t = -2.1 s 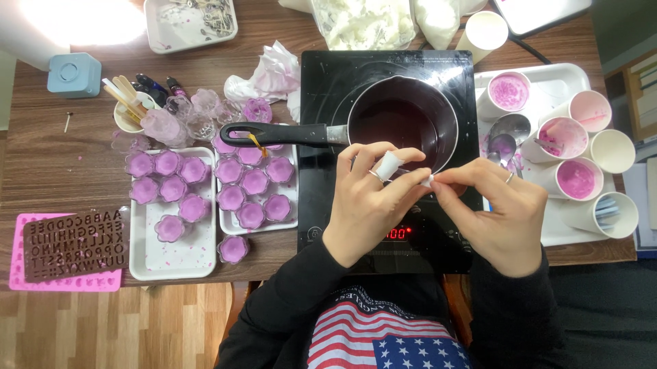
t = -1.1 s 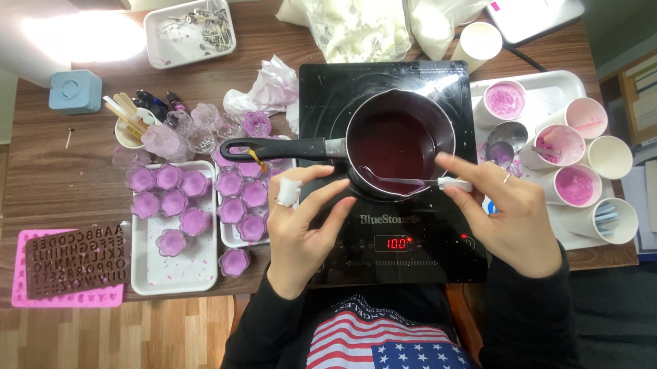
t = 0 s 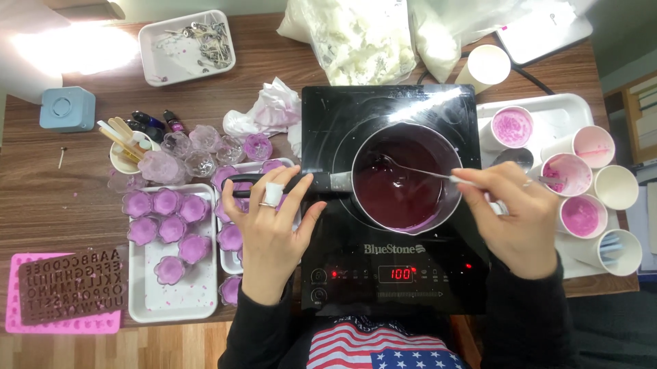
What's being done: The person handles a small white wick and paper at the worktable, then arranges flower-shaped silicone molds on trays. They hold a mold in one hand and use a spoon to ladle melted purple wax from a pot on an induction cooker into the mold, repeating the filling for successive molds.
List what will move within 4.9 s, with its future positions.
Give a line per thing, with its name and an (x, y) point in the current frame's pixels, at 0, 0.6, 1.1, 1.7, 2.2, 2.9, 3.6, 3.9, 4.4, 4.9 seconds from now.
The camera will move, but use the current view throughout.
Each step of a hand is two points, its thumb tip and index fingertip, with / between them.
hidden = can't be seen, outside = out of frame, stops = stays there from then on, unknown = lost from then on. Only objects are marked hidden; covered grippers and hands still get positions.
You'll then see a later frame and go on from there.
metal spoon with white handle: (436, 175) (455, 210) (415, 197) (458, 172) (439, 225) (430, 221) (423, 220) (456, 180) (441, 221) (401, 202)
right hand: (461, 182)/(459, 168) (471, 207)/(480, 202) (432, 210)/(429, 196) (469, 173)/(472, 166) (459, 233)/(459, 221) (441, 241)/(435, 229) (441, 233)/(438, 221) (461, 183)/(466, 180) (452, 227)/(451, 221) (421, 225)/(412, 212)

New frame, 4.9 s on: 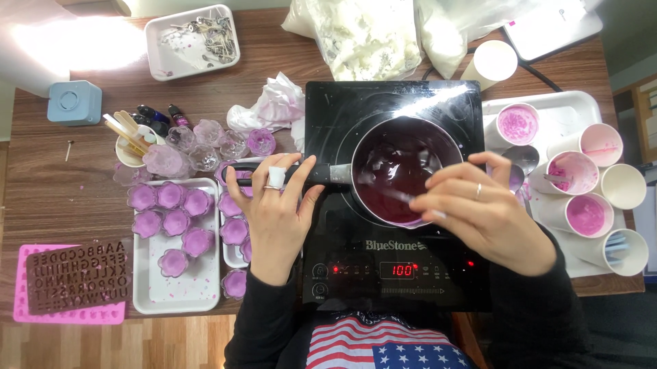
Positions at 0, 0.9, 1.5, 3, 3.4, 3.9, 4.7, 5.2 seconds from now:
metal spoon with white handle: (404, 197) (439, 219) (415, 218) (466, 163) (413, 191) (452, 156) (443, 165) (419, 175)
right hand: (424, 220)/(415, 207) (455, 227)/(450, 222) (430, 227)/(424, 219) (476, 159)/(483, 164) (428, 196)/(423, 193) (458, 150)/(465, 161) (453, 167)/(458, 174) (440, 197)/(438, 187)

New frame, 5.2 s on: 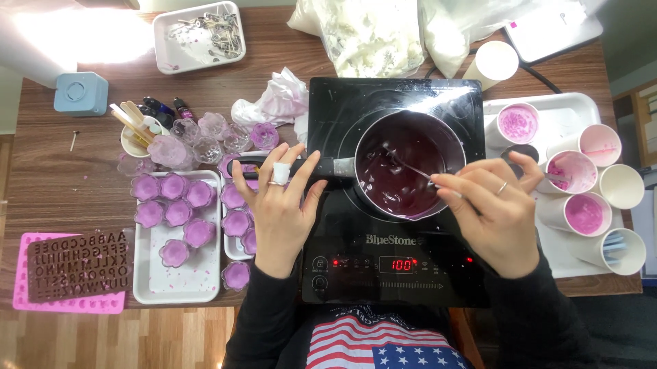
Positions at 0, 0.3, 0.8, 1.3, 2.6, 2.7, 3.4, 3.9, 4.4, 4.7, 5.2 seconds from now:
metal spoon with white handle: (419, 172) (408, 195) stops
flower cup of purple wax: (236, 275) (236, 275) (236, 275) (236, 275) (226, 284) (215, 286) (158, 284) (133, 272) (129, 267) stops
flower cup of purple wax: hidden (255, 244) (255, 244) (255, 244) (238, 251) (237, 250) (179, 269) (168, 271) stops
flower cup of purple wax: hidden (259, 206) (259, 206) (259, 206) (259, 206) (259, 206) (259, 206) (259, 206) (255, 209) (253, 211) (249, 217)
left hand: (326, 182)/(317, 155) (350, 207)/(349, 190) (388, 258)/(392, 238) (304, 295)/(296, 281) (224, 299)/(198, 263) (217, 300)/(184, 266) (170, 295)/(126, 273) (147, 276)/(109, 261) (151, 271)/(118, 257) (229, 253)/(190, 222) (228, 248)/(186, 220)
right hand: (439, 190)/(437, 181) (407, 233)/(411, 220) (403, 237)/(407, 224) (315, 278)/(308, 273) (229, 267)/(217, 236) (227, 266)/(218, 235) (179, 284)/(164, 257) (176, 285)/(159, 268) (212, 245)/(192, 219) (239, 234)/(219, 203) (235, 238)/(215, 210)

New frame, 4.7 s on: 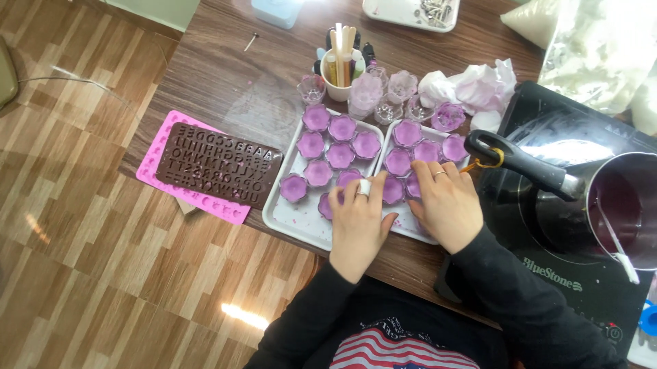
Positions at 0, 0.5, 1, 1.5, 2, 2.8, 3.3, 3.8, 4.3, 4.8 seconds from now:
flower cup of purple wax: (328, 205) (328, 205) (328, 205) (328, 205) (328, 205) (328, 205) hidden hidden hidden (357, 191)
flower cup of purple wax: (391, 189) (390, 194) (284, 213) (276, 209) (278, 212) (281, 216) stops
flower cup of purple wax: (415, 186) (415, 190) (329, 211) (300, 219) (304, 226) stops
flower cup of purple wax: (425, 213) (425, 213) (425, 213) (425, 213) (425, 213) (425, 213) (425, 213) (425, 213) (417, 199) (413, 204)
left hand: (393, 215)/(383, 171) (395, 210)/(384, 167) (294, 229)/(261, 197) (281, 223)/(257, 194) (299, 220)/(285, 187) (390, 232)/(385, 233) (380, 174)/(378, 148) (366, 152)/(345, 105) (369, 210)/(370, 164) (358, 205)/(361, 172)
right hand: (411, 202)/(415, 165) (409, 204)/(412, 170) (323, 232)/(316, 200) (303, 231)/(285, 204) (345, 226)/(337, 195) (407, 214)/(402, 186) (387, 153)/(394, 114) (373, 128)/(386, 73) (412, 201)/(415, 170) (412, 218)/(411, 179)

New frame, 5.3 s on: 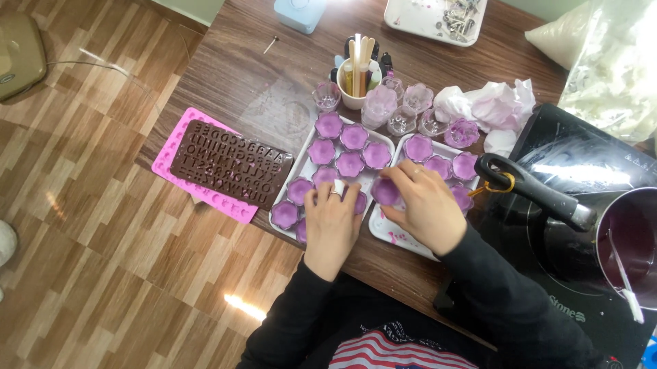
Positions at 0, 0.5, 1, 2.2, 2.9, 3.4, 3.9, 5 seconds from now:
flower cup of purple wax: (356, 203) (355, 211) (360, 210) hidden (335, 230) stops
flower cup of purple wax: (386, 191) (368, 186) (352, 200) stops
flower cup of purple wax: hidden hidden hidden (374, 189) (322, 199) (323, 197) hidden hidden
flower cup of purple wax: (438, 168) (438, 168) (438, 168) (416, 173) (346, 180) (340, 176) stops
left hand: (359, 214)/(357, 186) (364, 221)/(352, 190) (375, 218)/(361, 187) (385, 204)/(369, 161) (332, 211)/(313, 178) (332, 202)/(316, 177) (333, 187)/(312, 153) (326, 178)/(302, 155)
right hand: (382, 208)/(383, 176) (368, 203)/(364, 169) (382, 195)/(383, 171) (415, 190)/(417, 157) (344, 198)/(338, 166) (344, 189)/(332, 163) (349, 192)/(335, 164) (343, 190)/(334, 161)

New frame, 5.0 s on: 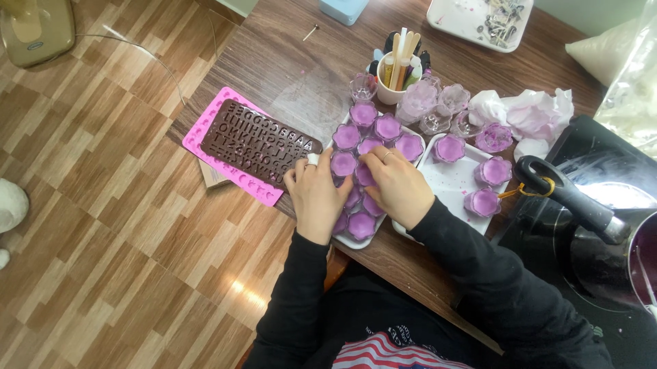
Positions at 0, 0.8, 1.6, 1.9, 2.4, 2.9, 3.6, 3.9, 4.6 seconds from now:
stack of clear flower cups: (417, 101) (417, 101) (414, 101) (408, 106) (405, 103) (405, 108) (404, 109) (415, 104) (433, 212)
left hand: (349, 175)/(329, 149) (363, 174)/(349, 143) (404, 169)/(384, 124) (397, 166)/(379, 110) (399, 163)/(381, 106) (401, 161)/(381, 105) (400, 159)/(381, 103) (407, 154)/(378, 97) (417, 230)/(415, 171)
right hand: (368, 188)/(363, 159) (397, 172)/(376, 152) (405, 127)/(436, 62) (397, 127)/(429, 58) (389, 123)/(419, 55) (395, 130)/(412, 64) (397, 130)/(412, 65) (403, 123)/(430, 60) (422, 232)/(442, 181)

